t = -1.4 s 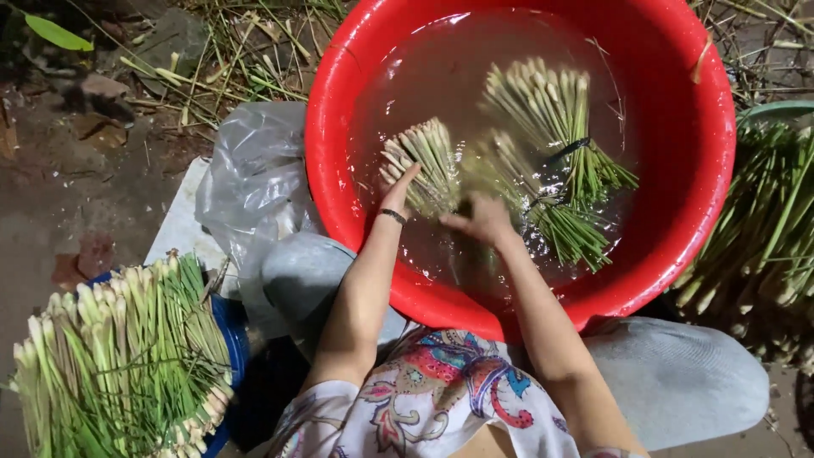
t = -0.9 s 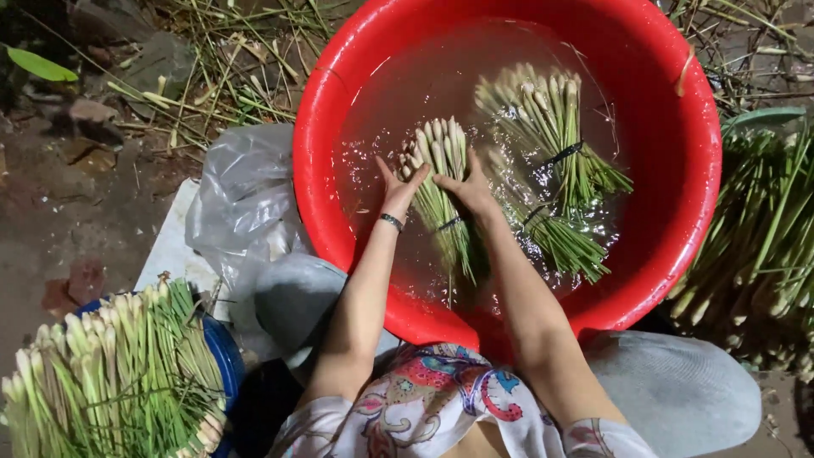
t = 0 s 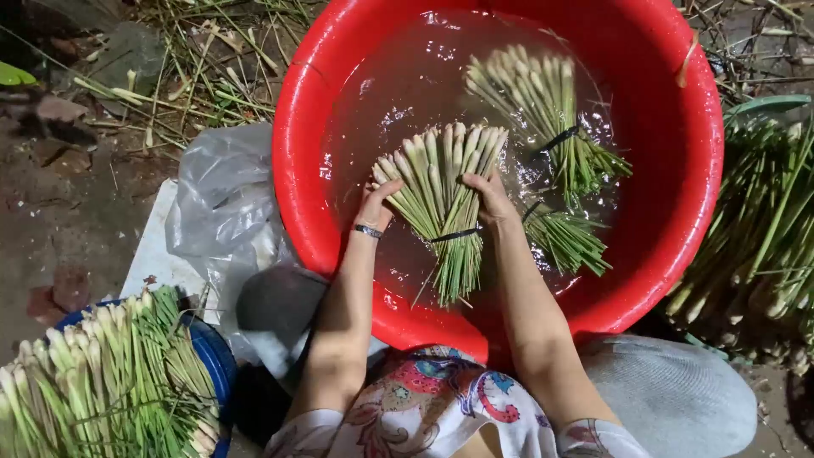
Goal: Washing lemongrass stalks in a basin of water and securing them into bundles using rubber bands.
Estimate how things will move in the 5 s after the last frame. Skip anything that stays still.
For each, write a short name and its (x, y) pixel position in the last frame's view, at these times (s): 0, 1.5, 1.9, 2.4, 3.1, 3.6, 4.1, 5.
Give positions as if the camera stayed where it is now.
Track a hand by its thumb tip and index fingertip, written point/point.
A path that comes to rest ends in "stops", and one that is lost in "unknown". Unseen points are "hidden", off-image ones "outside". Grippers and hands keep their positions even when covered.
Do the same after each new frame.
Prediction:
banded lemongrass bundle: (445, 204) (408, 185) (427, 189) (442, 191) (543, 209) (548, 207) (505, 220) (516, 222)
left hand: (404, 185)/(381, 171) (333, 168)/(358, 160) (365, 170)/(383, 167) (401, 153)/(429, 142) (545, 230)/(519, 171) (540, 232)/(511, 182) (498, 270)/(477, 229) (473, 249)/(489, 248)
right hand: (461, 178)/(480, 158) (447, 243)/(439, 200) (421, 233)/(463, 187) (444, 247)/(503, 203) (571, 248)/(576, 238) (577, 222)/(602, 204) (569, 255)/(583, 225) (567, 263)/(587, 232)

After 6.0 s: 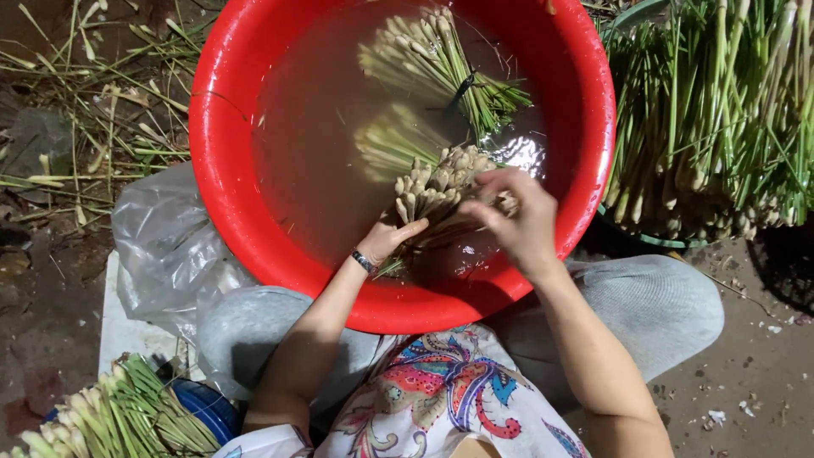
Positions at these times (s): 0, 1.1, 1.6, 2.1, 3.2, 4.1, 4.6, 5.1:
banded lemongrass bundle: (439, 201) (428, 204) (433, 207) (438, 191) (444, 176) (427, 173) (425, 179) (438, 181)
small bunch of loose lemongrass stalks: hidden (511, 189) (694, 86) (571, 170) (658, 106) (573, 176) (529, 176) (630, 103)
left hand: (425, 224)/(425, 205) (431, 226)/(411, 177) (428, 236)/(422, 180) (435, 220)/(422, 188) (443, 211)/(416, 173) (421, 224)/(411, 213) (419, 221)/(414, 213) (433, 212)/(400, 187)
right hand: (462, 206)/(484, 198) (452, 160)/(459, 153) (742, 53)/(759, 26) (503, 164)/(505, 131) (661, 86)/(643, 70) (475, 187)/(481, 160) (457, 186)/(450, 160) (683, 58)/(696, 40)

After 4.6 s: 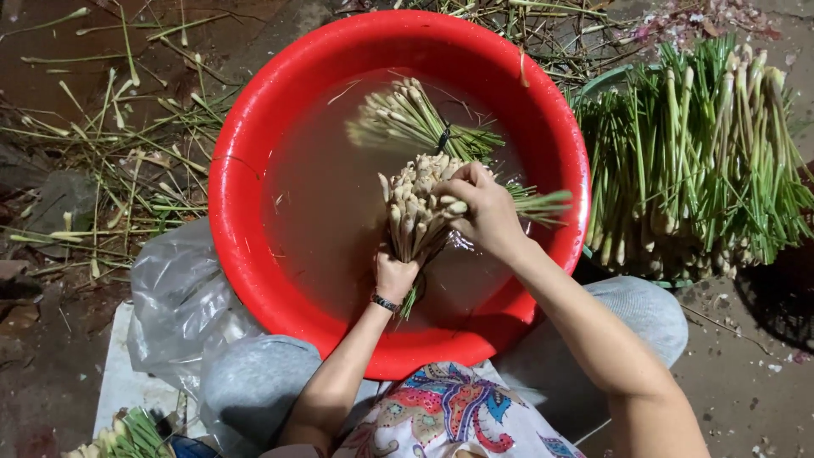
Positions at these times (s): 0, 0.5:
small bunch of loose lemongrass stalks: (502, 206) (566, 139)
left hand: (414, 260)/(408, 253) (426, 252)/(395, 231)
right hand: (444, 219)/(437, 195) (594, 106)/(600, 94)

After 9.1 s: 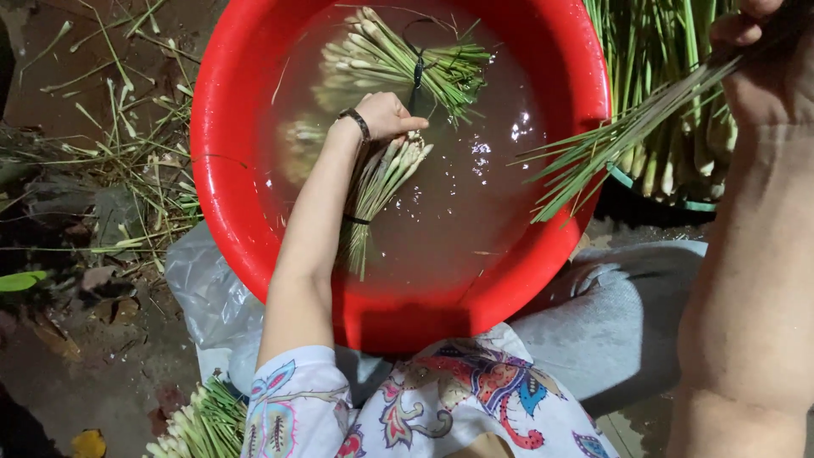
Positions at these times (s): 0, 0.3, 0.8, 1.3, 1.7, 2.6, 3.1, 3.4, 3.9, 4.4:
banded lemongrass bundle: (378, 191) (374, 191) (377, 193) (382, 191) (392, 183) (373, 176) (379, 180) (391, 171) stops
small bunch of loose lemongrass stalks: (661, 108) (658, 109) (647, 107) (651, 114) (671, 118) (452, 177) (451, 171) (482, 143) (485, 176) (480, 208)
left hand: (426, 125)/(403, 141) (402, 85)/(408, 132) (396, 144)/(397, 140) (380, 146)/(380, 144) (388, 150)/(384, 142) (412, 174)/(412, 147) (399, 164)/(401, 141) (405, 210)/(356, 157) (391, 226)/(363, 175) (395, 220)/(361, 174)
right hand: outside outside outside outside outside (406, 167)/(424, 156) (429, 165)/(423, 156) (457, 105)/(464, 109) (482, 108)/(485, 110) (515, 158)/(527, 161)

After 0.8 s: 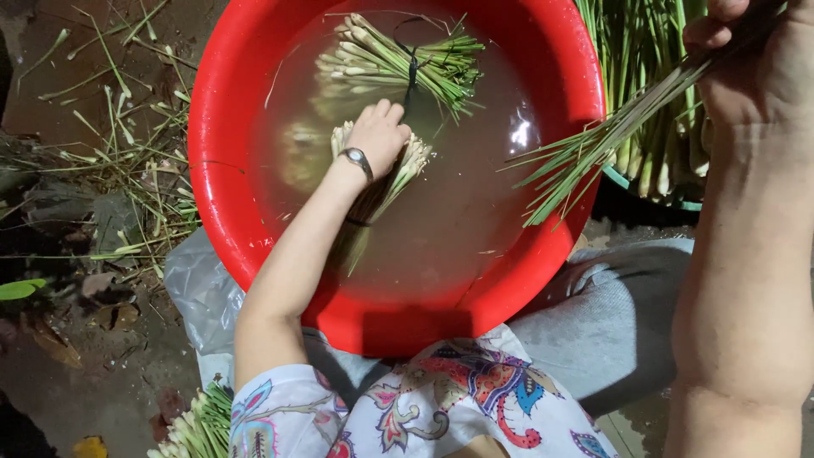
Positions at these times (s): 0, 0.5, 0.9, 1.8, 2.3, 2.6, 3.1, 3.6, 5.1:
banded lemongrass bundle: (379, 188) (384, 187) (394, 179) (372, 174) (377, 177) (390, 169) (395, 175) (396, 170) (389, 198)
small bunch of loose lemongrass stalks: (646, 104) (650, 110) (670, 115) (453, 175) (452, 168) (483, 141) (486, 174) (481, 207) (447, 226)
left hand: (398, 140)/(399, 136) (382, 142)/(382, 140) (390, 146)/(387, 139) (414, 171)/(414, 144) (401, 161)/(403, 138) (406, 207)/(359, 153) (392, 224)/(365, 171) (396, 217)/(363, 171) (413, 168)/(405, 164)
right hand: outside outside outside (408, 163)/(426, 154) (430, 162)/(425, 152) (459, 102)/(466, 106) (484, 106)/(487, 108) (516, 157)/(529, 161) (479, 156)/(480, 162)

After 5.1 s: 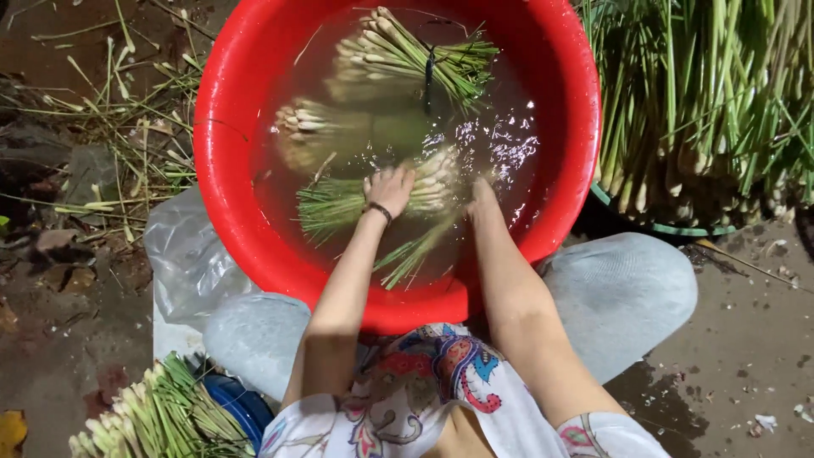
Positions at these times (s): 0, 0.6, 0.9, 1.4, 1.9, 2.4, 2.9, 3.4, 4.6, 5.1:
banded lemongrass bundle: (385, 197) (395, 202) (391, 203) (386, 207) (388, 212) (374, 215) (382, 215) (393, 219) (399, 200) (379, 189)
small bunch of loose lemongrass stalks: (439, 232) (467, 170) (471, 161) (550, 102) (567, 120) (548, 124) (481, 169) (570, 106) (537, 114) (463, 168)
left hand: (413, 170)/(403, 165) (413, 219)/(395, 152) (409, 208)/(388, 158) (419, 197)/(408, 163) (428, 201)/(422, 198) (416, 231)/(415, 222) (423, 172)/(432, 167) (400, 216)/(391, 181) (397, 206)/(388, 173) (402, 186)/(378, 149)
right hand: (478, 166)/(477, 172) (447, 148)/(442, 145) (456, 142)/(451, 134) (547, 54)/(534, 44) (552, 118)/(538, 84) (530, 106)/(516, 92) (448, 172)/(442, 151) (547, 79)/(559, 80) (521, 102)/(509, 73) (437, 173)/(428, 149)

